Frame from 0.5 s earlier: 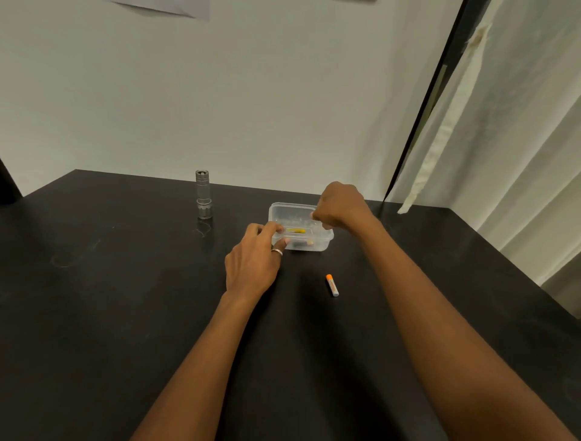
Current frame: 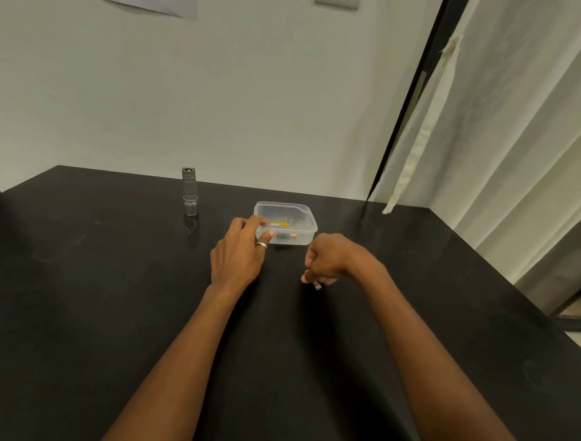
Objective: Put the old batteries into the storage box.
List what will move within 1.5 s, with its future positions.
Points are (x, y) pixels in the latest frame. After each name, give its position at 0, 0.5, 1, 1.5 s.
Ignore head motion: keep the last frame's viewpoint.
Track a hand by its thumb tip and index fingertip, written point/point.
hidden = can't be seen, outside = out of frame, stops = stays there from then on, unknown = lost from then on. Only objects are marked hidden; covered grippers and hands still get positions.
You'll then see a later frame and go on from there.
orange and silver battery: (315, 283) (287, 208) (279, 227) (280, 224)
right hand: (303, 276)/(312, 273) (292, 209)/(285, 207) (283, 223)/(275, 224) (284, 209)/(287, 214)

